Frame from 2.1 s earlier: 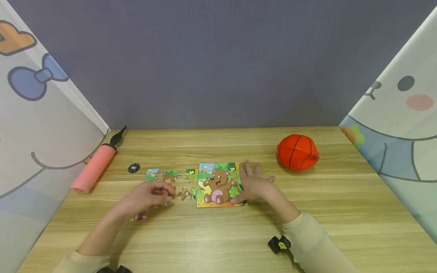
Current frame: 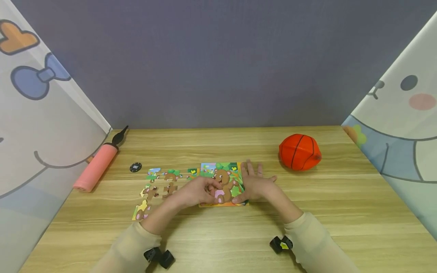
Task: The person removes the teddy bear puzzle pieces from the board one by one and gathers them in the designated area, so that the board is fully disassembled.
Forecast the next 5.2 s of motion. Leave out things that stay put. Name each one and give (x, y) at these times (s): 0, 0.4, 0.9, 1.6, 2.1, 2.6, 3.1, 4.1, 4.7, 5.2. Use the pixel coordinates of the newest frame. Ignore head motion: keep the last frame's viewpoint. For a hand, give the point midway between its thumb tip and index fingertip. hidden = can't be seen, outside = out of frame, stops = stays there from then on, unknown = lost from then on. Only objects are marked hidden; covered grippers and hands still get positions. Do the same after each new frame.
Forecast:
brown and pink bear belly puzzle piece: (223, 198) (223, 197) (224, 196) (222, 194) (215, 193) (206, 194) (194, 197) (175, 205) (166, 211) (164, 212)
left hand: (220, 200) (219, 200) (219, 195) (218, 192) (213, 191) (200, 192) (188, 195) (168, 204) (160, 211) (159, 211)

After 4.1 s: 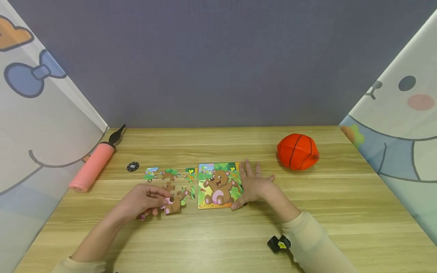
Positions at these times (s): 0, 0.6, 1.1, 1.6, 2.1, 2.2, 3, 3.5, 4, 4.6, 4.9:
brown and pink bear belly puzzle piece: (173, 205) (163, 212) stops
left hand: (166, 204) (157, 211) (156, 211) (158, 204) (165, 201) (167, 199) (199, 192) (219, 193) (232, 194) (233, 194) (235, 191)

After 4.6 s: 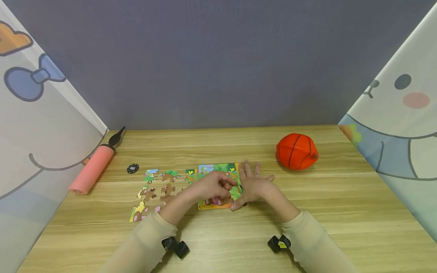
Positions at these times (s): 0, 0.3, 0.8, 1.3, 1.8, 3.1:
green foliage corner puzzle piece: (236, 194) (236, 194) (235, 193) (230, 193) (219, 197) hidden
left hand: (233, 195) (234, 191) (231, 188) (225, 188) (215, 191) unknown

